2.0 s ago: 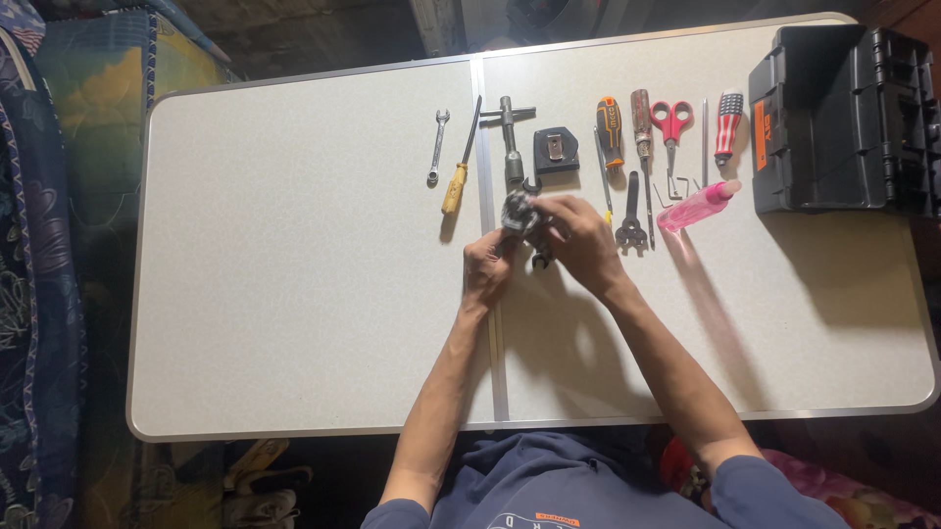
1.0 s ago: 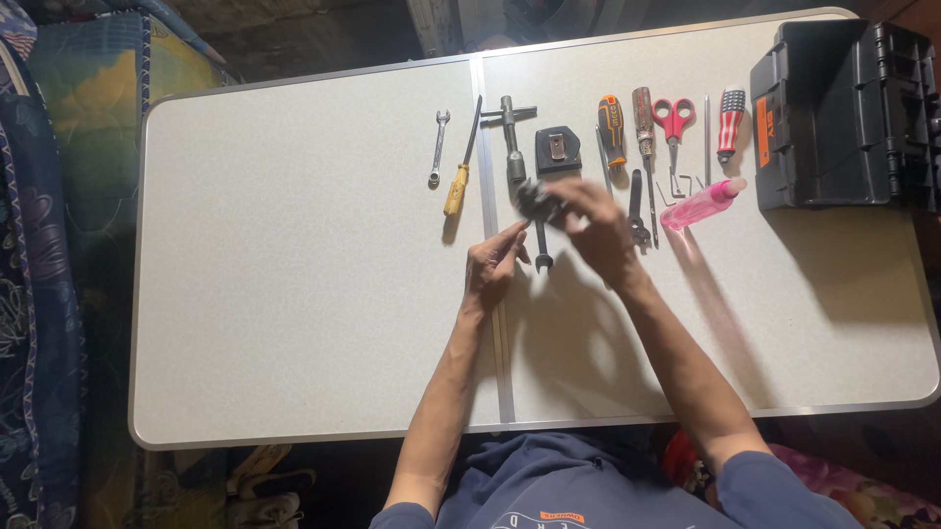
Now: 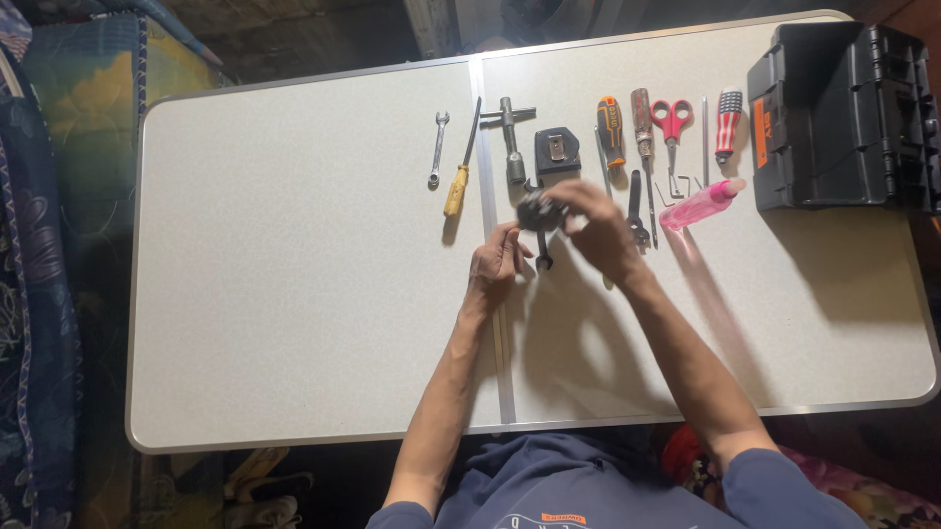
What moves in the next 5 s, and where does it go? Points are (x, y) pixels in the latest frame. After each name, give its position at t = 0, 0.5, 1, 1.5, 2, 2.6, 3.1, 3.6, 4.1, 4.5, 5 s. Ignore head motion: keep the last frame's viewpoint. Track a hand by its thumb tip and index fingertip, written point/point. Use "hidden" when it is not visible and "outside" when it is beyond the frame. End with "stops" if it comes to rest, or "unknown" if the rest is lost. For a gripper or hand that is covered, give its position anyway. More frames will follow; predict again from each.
crumpled gray rag: (541, 212) (532, 221) (536, 188) (554, 166) (565, 154) (557, 184) (544, 198) (528, 218) (531, 216) (548, 203) (525, 216)
small metal hex key: (512, 224) (506, 224) (517, 216) (523, 210) (524, 213) (536, 218) (529, 227) (529, 228) (529, 229) (529, 230) hidden
left hand: (514, 232)/(523, 225) (506, 231)/(517, 221) (506, 227)/(519, 222) (509, 227)/(522, 222) (511, 229)/(521, 219) (510, 244)/(525, 220) (519, 240)/(523, 212) (518, 240)/(497, 201) stops
right hand: (558, 216)/(548, 192) (554, 228)/(546, 208) (549, 207)/(544, 180) (558, 188)/(557, 158) (575, 172)/(578, 143) (568, 203)/(568, 166) (562, 215)/(557, 182) (548, 232)/(542, 197) (553, 230)/(552, 195) (560, 223)/(561, 186) (546, 230)/(544, 195)

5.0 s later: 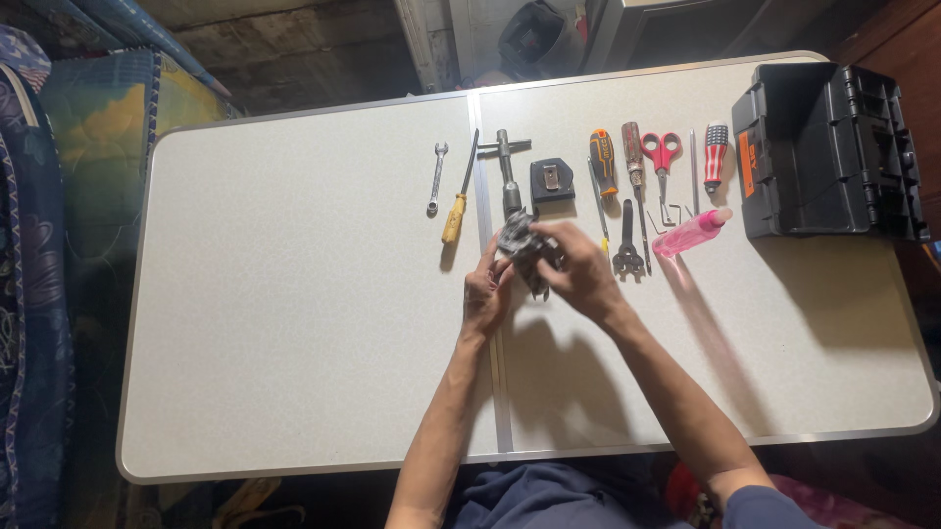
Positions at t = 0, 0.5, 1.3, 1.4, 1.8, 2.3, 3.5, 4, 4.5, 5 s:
crumpled gray rag: (522, 242) (531, 235) (560, 204) (536, 229) (572, 191) (565, 201) (520, 258) (518, 250) (526, 241) (532, 247)
left hand: (516, 268)/(497, 231) (511, 265)/(497, 230) (510, 264)/(517, 248) (508, 261)/(516, 246) (505, 257)/(515, 248) (504, 255)/(516, 250) (505, 257)/(517, 256) (502, 258)/(516, 254) (513, 268)/(523, 263) (507, 266)/(519, 251)
right hand: (542, 256)/(540, 223) (551, 251)/(549, 215) (580, 225)/(573, 189) (557, 247)/(549, 213) (583, 209)/(584, 177) (580, 219)/(582, 189) (542, 260)/(529, 237) (542, 255)/(530, 230) stops

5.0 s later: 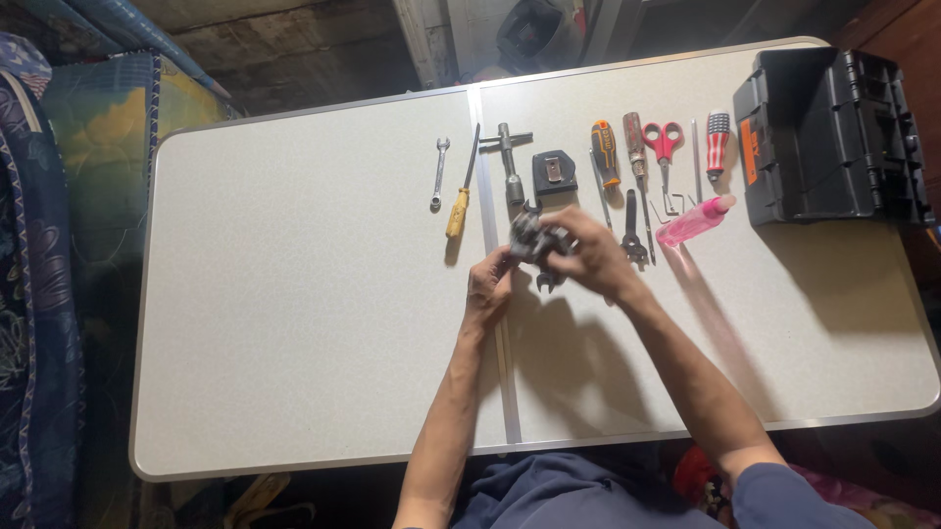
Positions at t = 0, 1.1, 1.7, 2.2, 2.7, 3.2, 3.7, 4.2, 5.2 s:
crumpled gray rag: (535, 240) (570, 193) (528, 249) (523, 248) (545, 219) (543, 229) (536, 231) (532, 230) (522, 233)
left hand: (511, 260)/(523, 245) (518, 259)/(495, 221) (521, 265)/(524, 249) (527, 265)/(524, 269) (525, 260)/(529, 247) (523, 259)/(526, 246) (519, 253)/(523, 241) (520, 253)/(522, 244) (521, 255)/(513, 246)
right hand: (545, 255)/(540, 224) (575, 214)/(579, 182) (549, 258)/(542, 225) (543, 262)/(535, 231) (558, 237)/(559, 205) (560, 244)/(558, 213) (554, 244)/(551, 213) (550, 242)/(547, 210) (535, 249)/(533, 219)

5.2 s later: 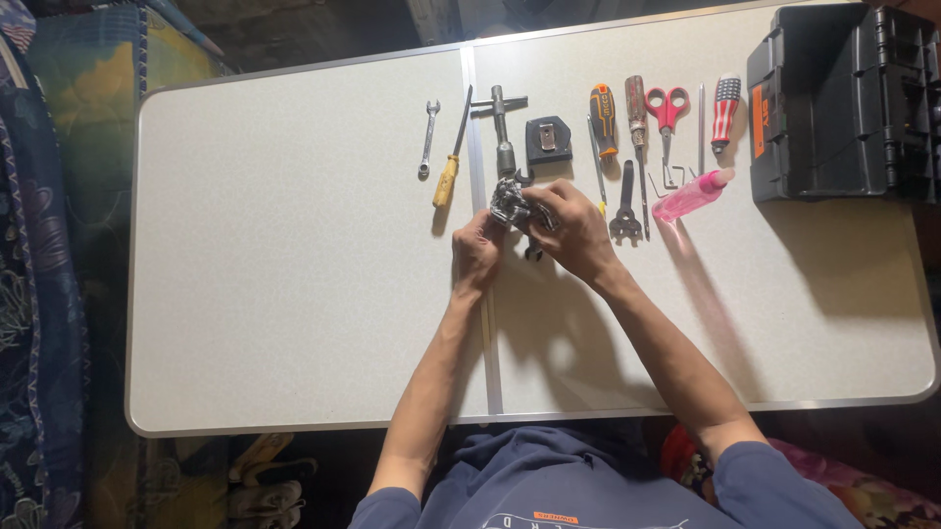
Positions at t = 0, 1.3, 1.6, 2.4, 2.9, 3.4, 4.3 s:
crumpled gray rag: (515, 204) (555, 165) (527, 185) (534, 189) (524, 198) (553, 183) (559, 171)
right hand: (528, 221)/(526, 190) (568, 191)/(569, 156) (543, 200)/(537, 168) (549, 209)/(551, 174) (540, 216)/(538, 182) (573, 202)/(568, 165) (571, 194)/(574, 158)

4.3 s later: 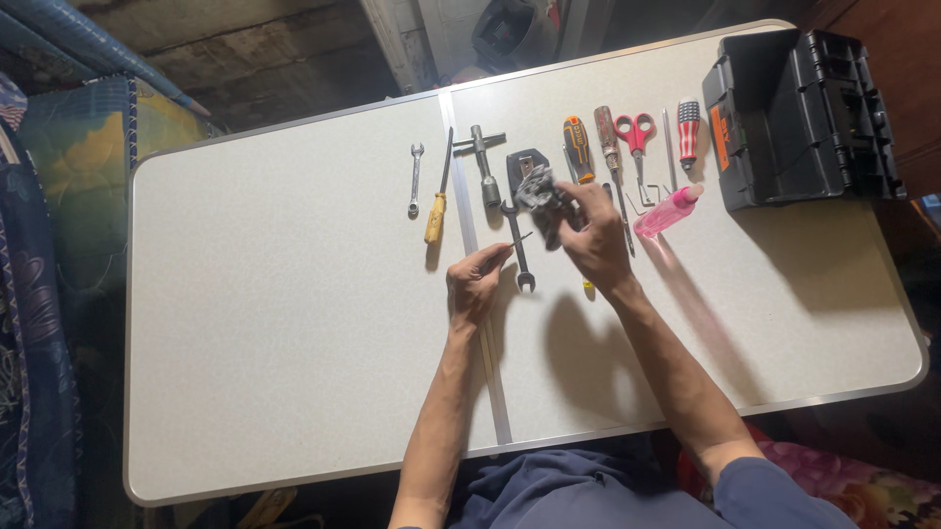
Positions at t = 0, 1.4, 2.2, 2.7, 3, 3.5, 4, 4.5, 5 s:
crumpled gray rag: (543, 198) (544, 197) (513, 225) (514, 225) (531, 214) (517, 222) (510, 234) (518, 229) (542, 194)
right hand: (556, 219)/(555, 185) (558, 214)/(556, 183) (534, 236)/(524, 207) (534, 233)/(523, 204) (551, 233)/(545, 201) (541, 236)/(534, 204) (533, 245)/(522, 215) (537, 240)/(531, 213) (555, 206)/(553, 179)

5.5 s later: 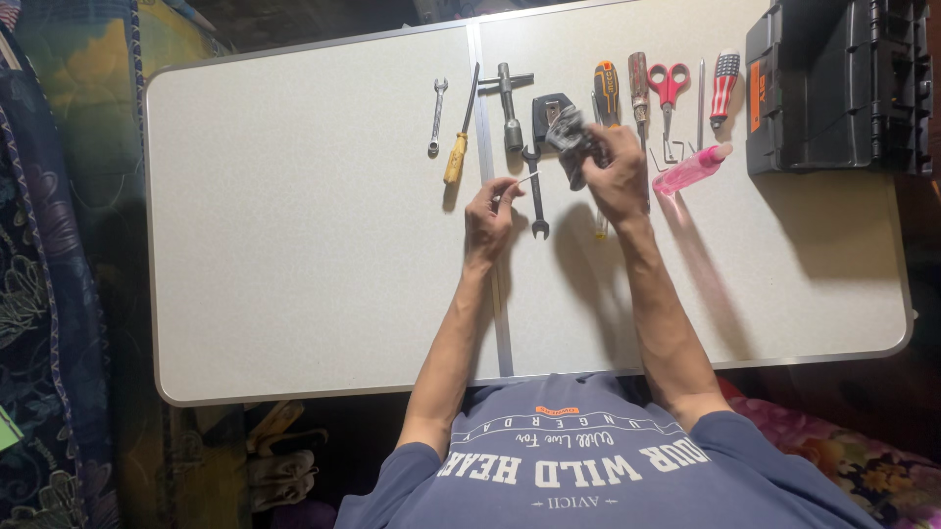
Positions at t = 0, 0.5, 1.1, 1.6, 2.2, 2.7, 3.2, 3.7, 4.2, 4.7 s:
crumpled gray rag: (570, 138) (563, 142) (524, 173) (526, 168) (558, 139) (582, 126) (541, 165) (559, 157) (572, 136) (586, 131)
small metal hex key: (523, 179) (522, 164) hidden hidden (534, 180) (534, 174) (517, 178) (530, 174) (542, 173) (526, 182)
left hand: (516, 182)/(519, 173) (512, 172)/(517, 157) (525, 181)/(504, 143) (516, 187)/(490, 141) (520, 184)/(494, 141) (518, 180)/(492, 141) (516, 178)/(523, 171) (522, 179)/(535, 174) (524, 184)/(542, 178) (511, 181)/(529, 180)
right hand: (581, 156)/(578, 124) (576, 158)/(578, 127) (551, 181)/(544, 153) (544, 181)/(541, 153) (563, 159)/(570, 131) (586, 149)/(593, 118) (561, 173)/(557, 147) (577, 170)/(577, 142) (592, 153)/(592, 125) (600, 149)/(602, 119)

